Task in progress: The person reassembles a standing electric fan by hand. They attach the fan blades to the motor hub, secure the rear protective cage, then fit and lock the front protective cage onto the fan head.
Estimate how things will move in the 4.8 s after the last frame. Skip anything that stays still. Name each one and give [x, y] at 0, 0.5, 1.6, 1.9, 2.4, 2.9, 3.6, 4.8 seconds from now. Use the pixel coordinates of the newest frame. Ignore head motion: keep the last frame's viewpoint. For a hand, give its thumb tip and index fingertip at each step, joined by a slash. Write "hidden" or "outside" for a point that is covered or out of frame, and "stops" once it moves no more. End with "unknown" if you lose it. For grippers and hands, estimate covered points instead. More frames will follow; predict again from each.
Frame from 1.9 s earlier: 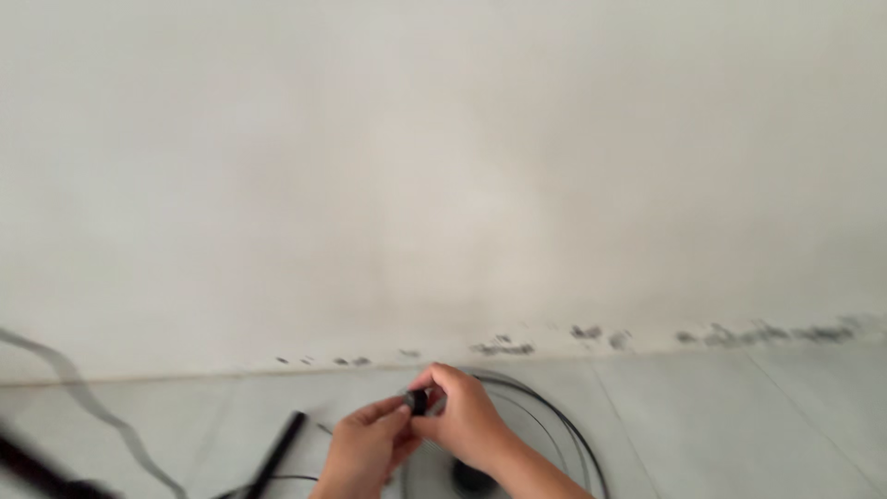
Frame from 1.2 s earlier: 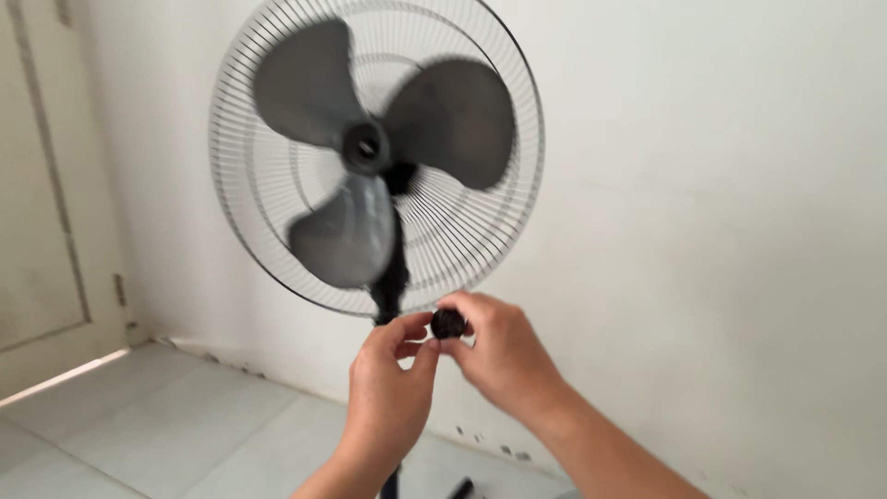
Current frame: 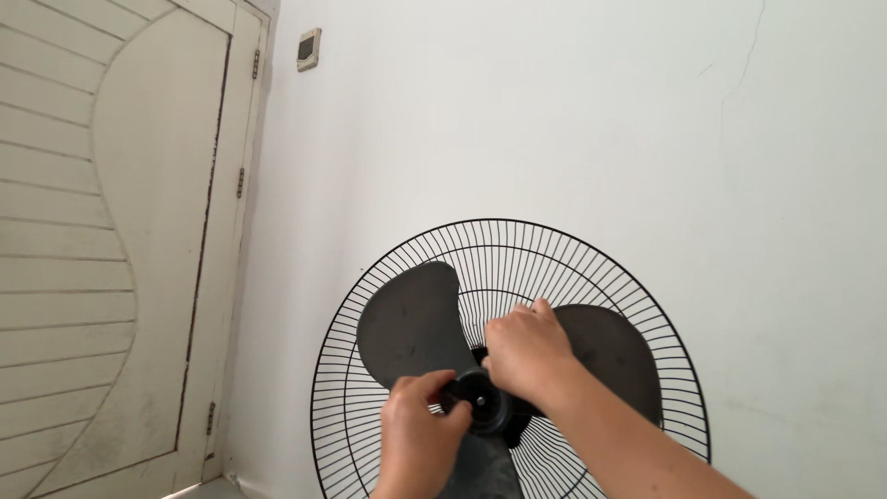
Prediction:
small black blade lock nut: [448, 396] [466, 410] [473, 406] [477, 409] [467, 397] [464, 405] [452, 403] hidden
left hand: [463, 404]/[450, 366] [476, 421]/[464, 387] [471, 419]/[468, 388] [464, 416]/[483, 399] [477, 402]/[449, 413] [453, 396]/[438, 415] [462, 392]/[442, 416] [456, 382]/[455, 398]
right hand: [488, 364]/[502, 358] [495, 370]/[497, 381] [509, 386]/[491, 370] [508, 386]/[489, 372] [509, 389]/[495, 383] [507, 389]/[500, 387] [502, 390]/[499, 388] [500, 390]/[498, 388]

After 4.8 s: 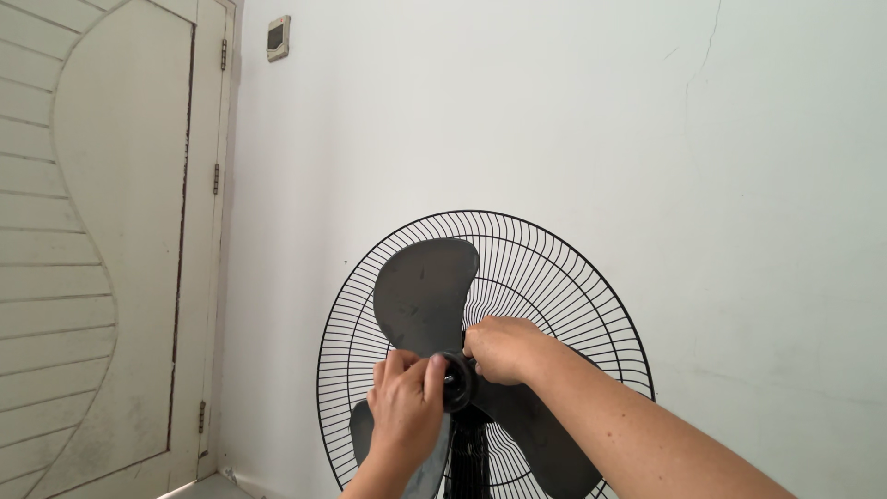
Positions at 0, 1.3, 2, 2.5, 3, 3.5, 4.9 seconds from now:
left hand: [440, 363]/[440, 378] [377, 410]/[384, 401] [373, 472]/[379, 452] outside outside outside outside
right hand: [482, 368]/[481, 366] [428, 391]/[413, 373] outside/[478, 495] outside outside outside outside

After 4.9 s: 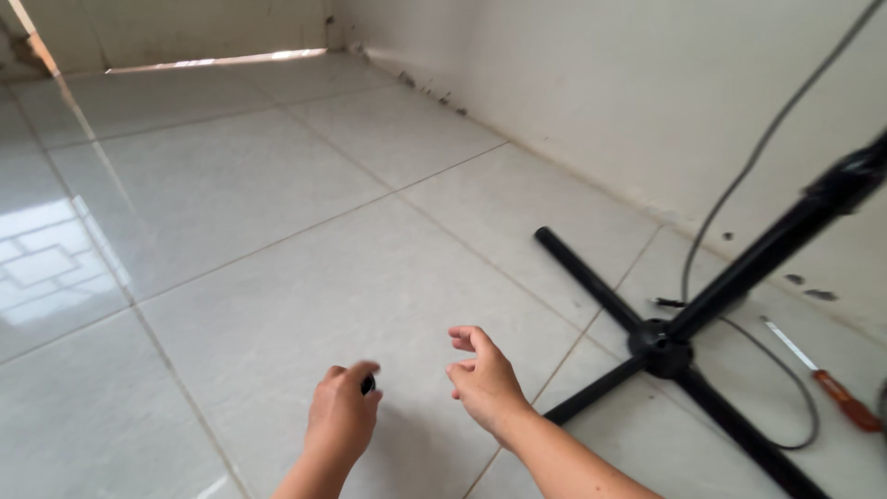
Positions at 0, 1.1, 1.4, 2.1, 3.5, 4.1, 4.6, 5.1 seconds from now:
small black blade lock nut: [367, 384] hidden hidden hidden hidden hidden hidden outside

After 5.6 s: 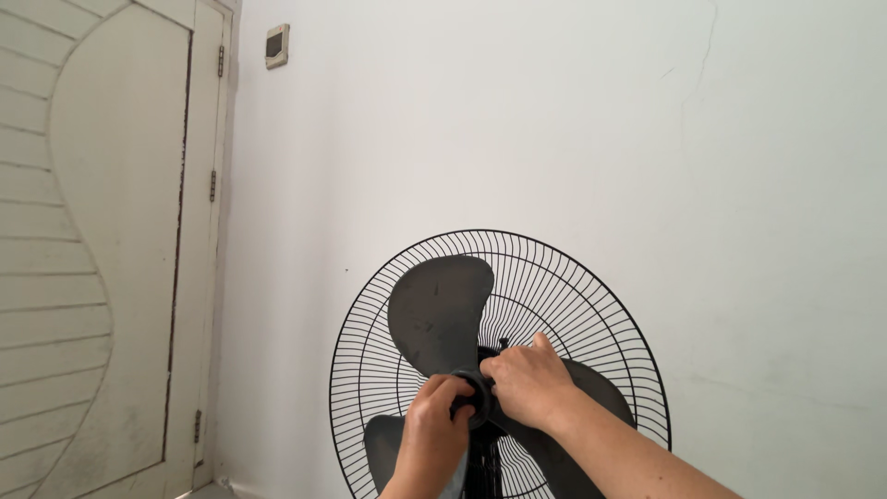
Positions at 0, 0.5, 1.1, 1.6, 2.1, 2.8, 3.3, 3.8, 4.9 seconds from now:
left hand: [469, 408]/[468, 390] [473, 407]/[445, 384] [470, 416]/[445, 408] [462, 416]/[459, 383] [463, 404]/[445, 391] [445, 398]/[441, 389] [448, 393]/[436, 415] [457, 397]/[449, 388] [471, 409]/[452, 400]

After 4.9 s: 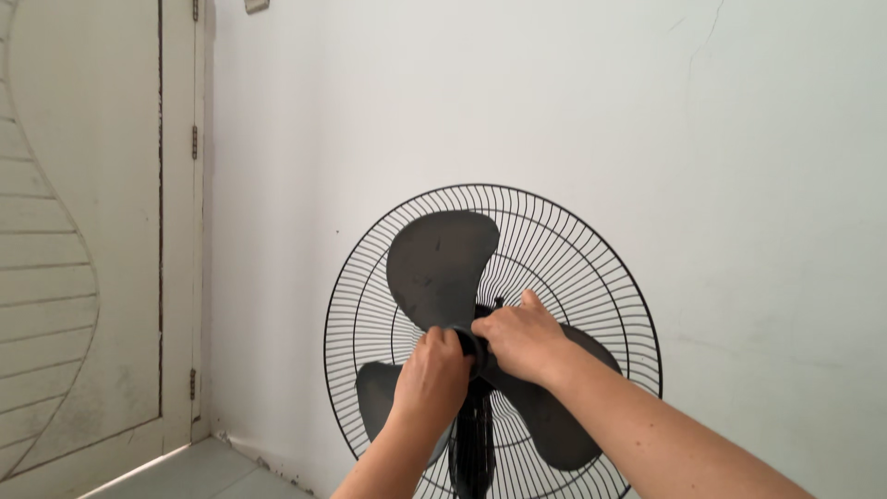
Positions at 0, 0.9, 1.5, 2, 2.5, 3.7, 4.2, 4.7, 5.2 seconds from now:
small black blade lock nut: [466, 353] [476, 357] [476, 358] hidden hidden hidden [493, 367] stops
dark three-blade fan propeller: [462, 352] [470, 353] [471, 356] [470, 354] [472, 355] [473, 358] [482, 359] [486, 367] [486, 367]
left hand: [468, 361]/[450, 353] [471, 358]/[449, 361] [477, 357]/[452, 366] [451, 366]/[446, 361] [463, 356]/[449, 357] [483, 354]/[464, 366] [448, 354]/[445, 352] [361, 309]/[315, 279] [335, 283]/[326, 285]
right hand: [503, 339]/[487, 344] [510, 338]/[501, 344] [508, 335]/[498, 344] [505, 346]/[504, 353] [503, 346]/[503, 348] [505, 344]/[507, 345] [523, 363]/[518, 354] [666, 308]/[648, 246] [662, 329]/[653, 298]

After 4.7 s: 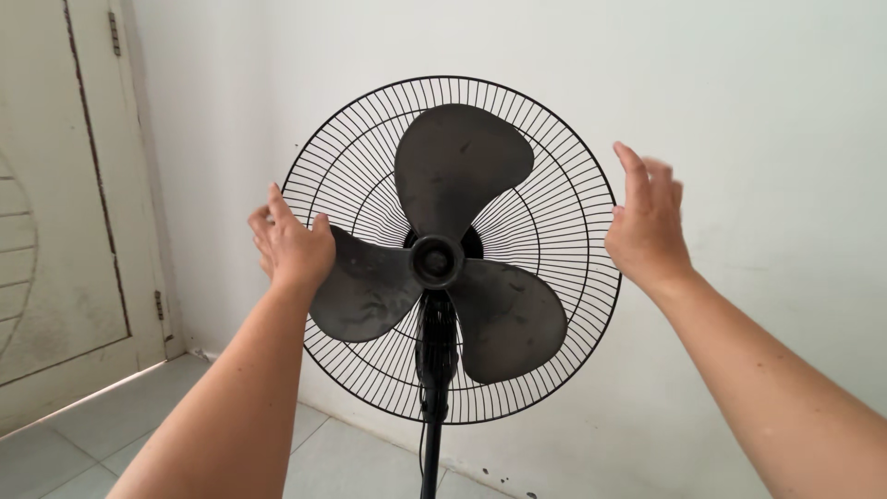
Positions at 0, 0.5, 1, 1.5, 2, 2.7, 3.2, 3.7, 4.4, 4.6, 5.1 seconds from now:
left hand: [323, 220]/[270, 188] [290, 189]/[281, 191] [279, 208]/[277, 205] [289, 214]/[287, 212] [265, 229]/[241, 208] [341, 250]/[328, 227] [423, 335]/[424, 319] [524, 479]/[537, 481] outside outside outside
right hand: [627, 215]/[617, 150] [621, 238]/[616, 209] [608, 235]/[607, 216] [612, 258]/[619, 233] [612, 239]/[621, 210] [600, 230]/[642, 174] [651, 339]/[681, 278] outside/[844, 482] outside outside outside

